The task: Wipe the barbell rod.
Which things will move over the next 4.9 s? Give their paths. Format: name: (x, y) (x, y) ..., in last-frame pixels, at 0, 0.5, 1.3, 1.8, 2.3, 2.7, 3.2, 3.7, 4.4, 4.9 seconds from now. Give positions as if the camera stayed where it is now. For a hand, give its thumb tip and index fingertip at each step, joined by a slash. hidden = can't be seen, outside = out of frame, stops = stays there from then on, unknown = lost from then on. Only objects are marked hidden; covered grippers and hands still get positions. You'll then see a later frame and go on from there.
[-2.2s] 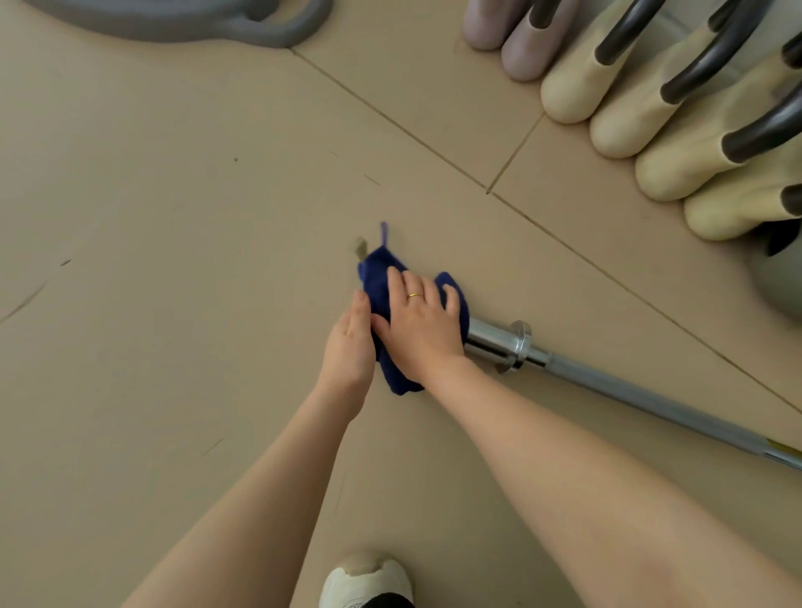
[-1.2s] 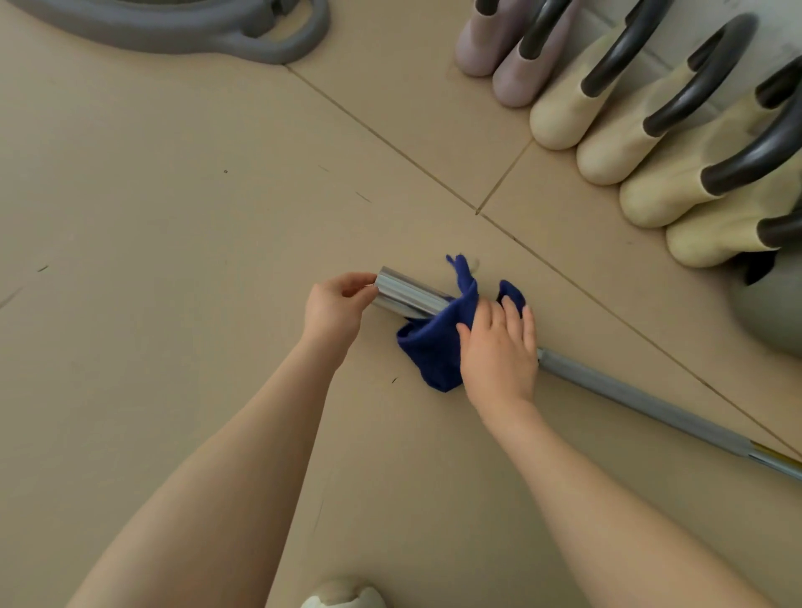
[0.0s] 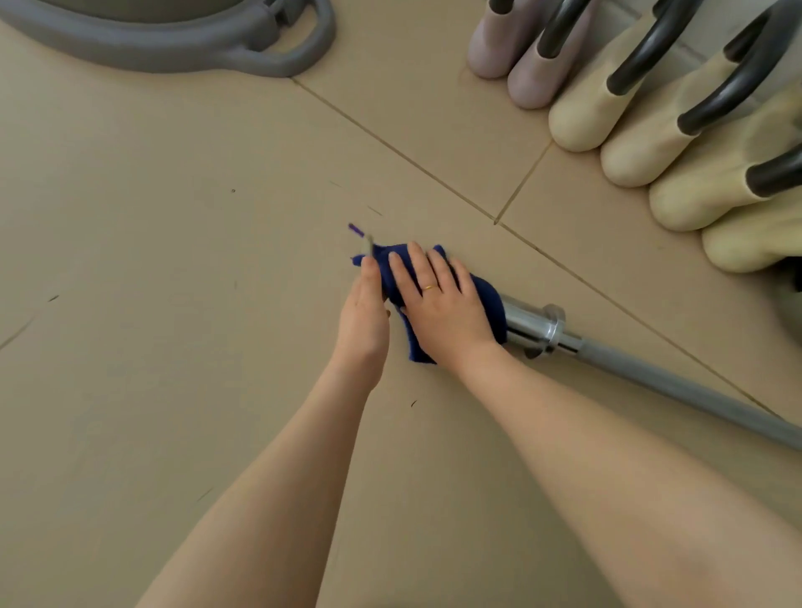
blue cleaning cloth: (429, 298) (464, 302) (564, 349) (495, 313) (495, 302) (487, 289) (471, 273) (584, 318) (631, 328) (642, 335)
steel barbell rod: (599, 355) (616, 362) (737, 410) (693, 382) (665, 348) (644, 336) (659, 345) (760, 396) (726, 383) (709, 380)
left hand: (368, 258)/(393, 257) (389, 269)/(399, 260) (522, 331)/(515, 309) (457, 334)/(490, 292) (431, 256)/(420, 224) (419, 247)/(418, 229) (435, 248)/(452, 240) (501, 297)/(473, 272) (562, 339)/(570, 294) (552, 316)/(564, 302)
right hand: (408, 311)/(398, 252) (463, 334)/(478, 288) (601, 370)/(580, 338) (503, 341)/(516, 287) (518, 275)/(521, 251) (501, 262)/(514, 249) (467, 310)/(463, 245) (631, 323)/(608, 294) (586, 341)/(607, 304) (619, 363)/(619, 337)

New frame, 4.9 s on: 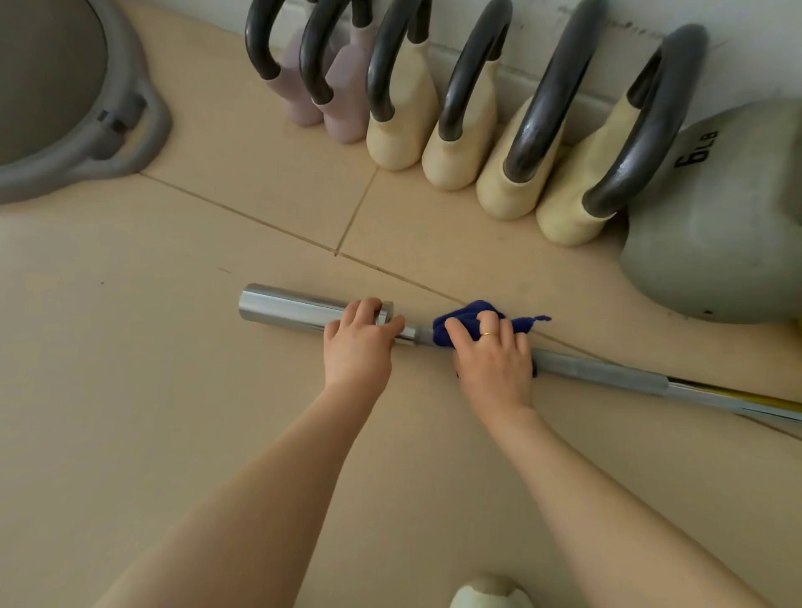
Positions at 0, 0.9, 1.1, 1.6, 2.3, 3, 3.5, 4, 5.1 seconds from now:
blue cleaning cloth: (484, 328) (532, 386) (458, 373) (443, 364) (648, 433) (580, 433) (456, 429) (440, 429) (589, 494)
steel barbell rod: (541, 361) (544, 414) (547, 416) (529, 407) (580, 429) (568, 445) (544, 476) (516, 472) (547, 490)
left hand: (385, 332)/(400, 315) (374, 373)/(371, 358) (378, 373)/(372, 352) (370, 368)/(372, 347) (375, 431)/(403, 406) (398, 400)/(409, 388) (381, 456)/(379, 413) (386, 442)/(383, 397) (417, 460)/(425, 425)
right hand: (470, 360)/(461, 335) (499, 395)/(506, 394) (426, 402)/(427, 384) (418, 397)/(417, 387) (628, 442)/(626, 430) (541, 453)/(547, 446) (430, 459)/(438, 438) (427, 450)/(425, 439) (562, 480)/(563, 474)

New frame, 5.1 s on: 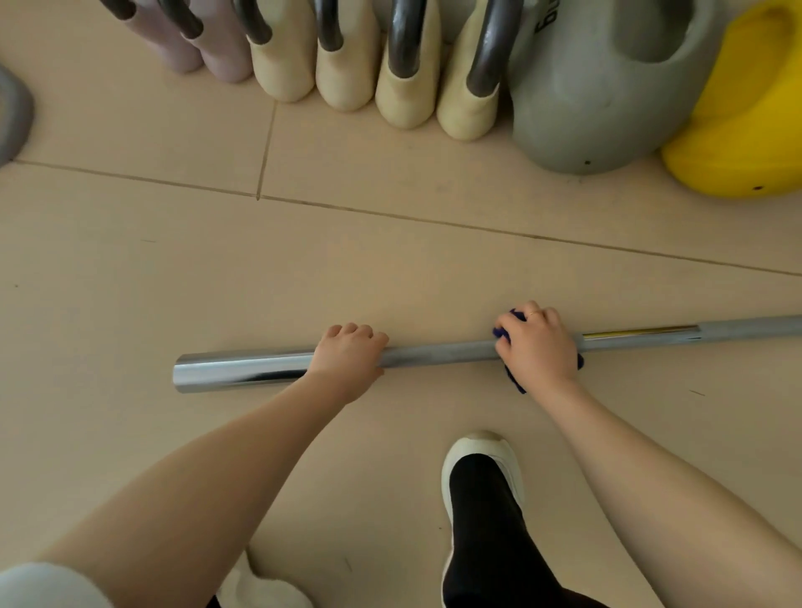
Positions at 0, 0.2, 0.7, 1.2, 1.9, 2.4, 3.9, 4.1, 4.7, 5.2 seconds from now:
blue cleaning cloth: (529, 343) (498, 338) (514, 350) (478, 357) (426, 376) (419, 376) (421, 377) (482, 377) (456, 395) (528, 414)
steel barbell rod: (495, 349) (516, 352) (540, 356) (535, 360) (484, 380) (472, 387) (490, 402) (505, 401) (537, 405) (539, 427)
left hand: (384, 359)/(384, 330) (412, 365)/(421, 326) (420, 366)/(422, 344) (413, 366)/(416, 346) (345, 415)/(345, 357) (346, 415)/(354, 351) (341, 416)/(349, 362) (340, 413)/(352, 359) (338, 404)/(359, 383) (355, 411)/(359, 397)
right hand: (506, 340)/(507, 336) (483, 370)/(479, 355) (506, 368)/(504, 358) (474, 376)/(470, 366) (396, 400)/(397, 385) (399, 412)/(397, 397) (409, 415)/(409, 399) (457, 407)/(458, 397) (460, 412)/(452, 401) (524, 421)/(519, 412)

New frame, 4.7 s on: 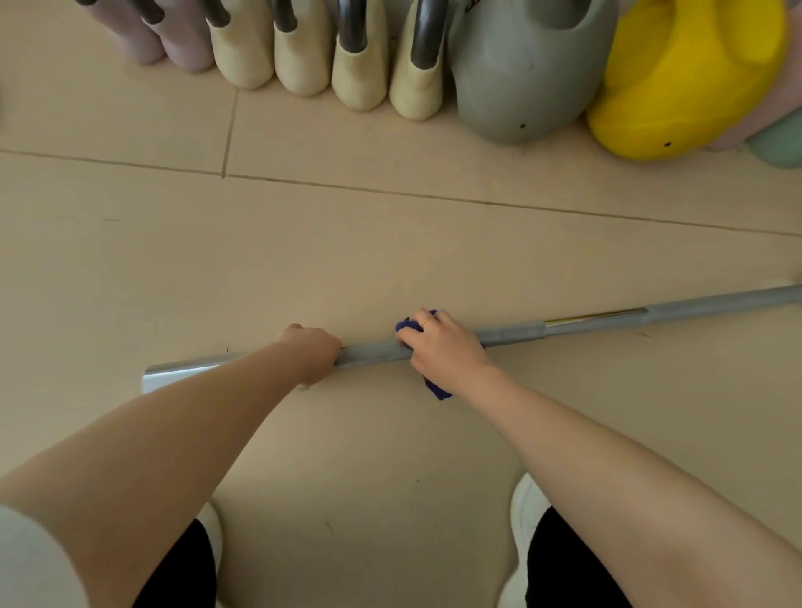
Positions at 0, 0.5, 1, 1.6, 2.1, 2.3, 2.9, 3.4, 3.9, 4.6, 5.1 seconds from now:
blue cleaning cloth: (424, 346) (493, 360) (520, 357) (416, 376) (556, 352) (556, 350) (647, 338) (716, 375) (702, 340) (686, 337) (708, 340)
steel barbell rod: (495, 336) (499, 357) (488, 355) (466, 363) (501, 358) (531, 353) (681, 347) (681, 347) (652, 346) (654, 351) (645, 346)
left hand: (310, 365)/(330, 347) (328, 371)/(331, 359) (295, 416)/(313, 391) (297, 415)/(312, 399) (373, 379)/(369, 342) (451, 356)/(444, 318) (581, 305)/(579, 279) (620, 313)/(614, 304) (640, 330)/(621, 310) (639, 346)/(625, 338) (638, 338)/(624, 334)
right hand: (429, 361)/(420, 351) (489, 366)/(484, 360) (501, 325)/(500, 323) (399, 338)/(400, 336) (540, 330)/(536, 326) (551, 320)/(542, 321) (653, 318)/(635, 306) (711, 337)/(685, 333) (679, 319)/(668, 313) (682, 356)/(674, 335) (709, 316)/(693, 314)

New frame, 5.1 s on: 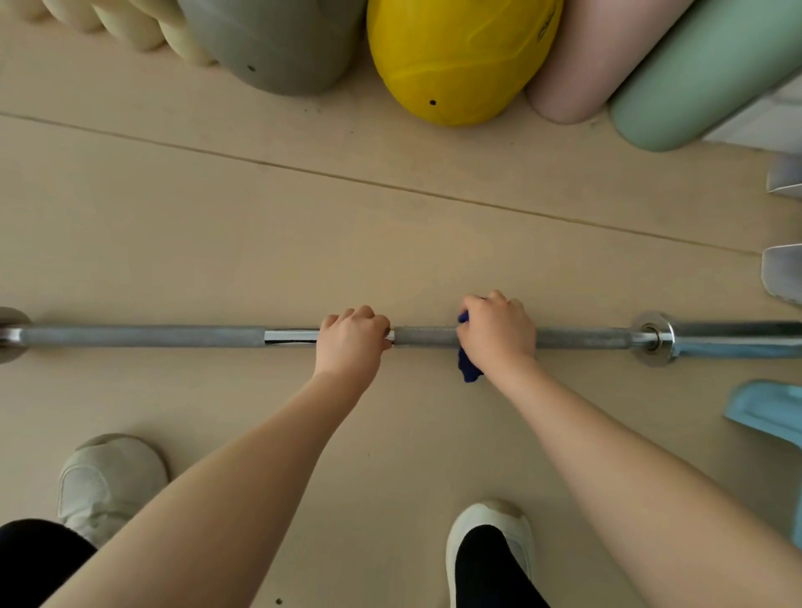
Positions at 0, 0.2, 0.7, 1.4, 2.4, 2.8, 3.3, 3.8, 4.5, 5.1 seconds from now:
blue cleaning cloth: (474, 343) (405, 351) (463, 343) (528, 340) (534, 347) (428, 361) (444, 339) (486, 300) (437, 306) (579, 309)
steel barbell rod: (351, 337) (347, 338) (344, 338) (387, 342) (391, 347) (355, 349) (343, 339) (340, 298) (348, 296) (379, 301)
left hand: (386, 330)/(383, 324) (380, 329)/(378, 321) (382, 331)/(374, 315) (419, 344)/(438, 299) (434, 340)/(444, 312) (378, 347)/(377, 320) (361, 375)/(358, 353) (379, 313)/(376, 286) (396, 336)/(397, 295) (430, 339)/(438, 317)
right hand: (474, 315)/(470, 312) (394, 335)/(396, 322) (453, 321)/(449, 318) (528, 358)/(521, 339) (533, 372)/(528, 343) (433, 392)/(426, 357) (445, 351)/(437, 333) (491, 311)/(482, 285) (446, 342)/(439, 300) (588, 312)/(585, 296)

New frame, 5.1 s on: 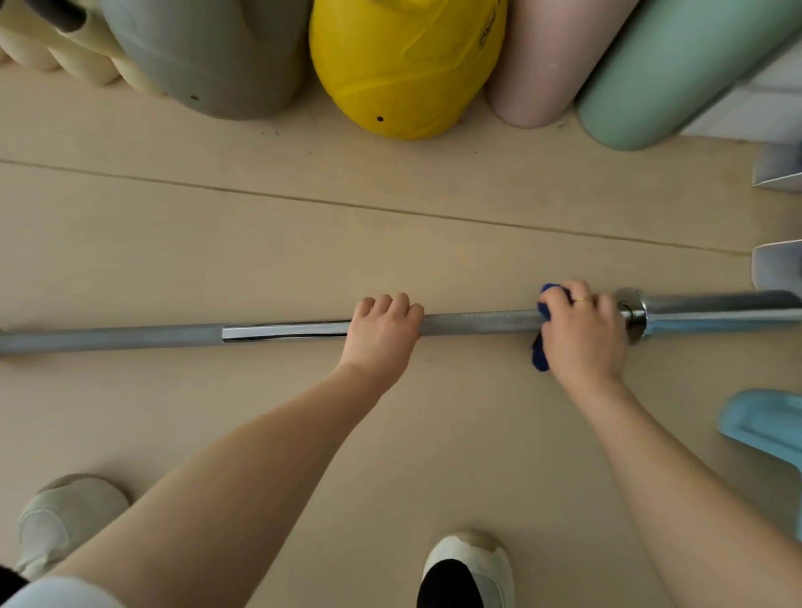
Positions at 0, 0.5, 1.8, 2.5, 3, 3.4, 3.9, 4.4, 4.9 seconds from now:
blue cleaning cloth: (551, 323) (558, 309) (408, 292) (488, 299) (532, 316) (575, 357) (533, 367) (459, 367) (417, 319)
steel barbell rod: (332, 328) (345, 311) (302, 301) (315, 302) (334, 313) (338, 353) (337, 361) (333, 357) (320, 321)
left hand: (396, 362)/(402, 340) (398, 305)/(406, 293) (326, 327)/(338, 307) (344, 294)/(347, 278) (396, 312)/(414, 292) (395, 349)/(410, 331) (393, 361)/(410, 343) (395, 353)/(410, 338) (359, 327)/(360, 290)
right hand: (561, 326)/(556, 310) (566, 302)/(566, 287) (395, 312)/(386, 294) (496, 310)/(489, 287) (540, 325)/(536, 305) (582, 352)/(572, 334) (540, 346)/(530, 335) (458, 355)/(456, 337) (405, 367)/(404, 322)

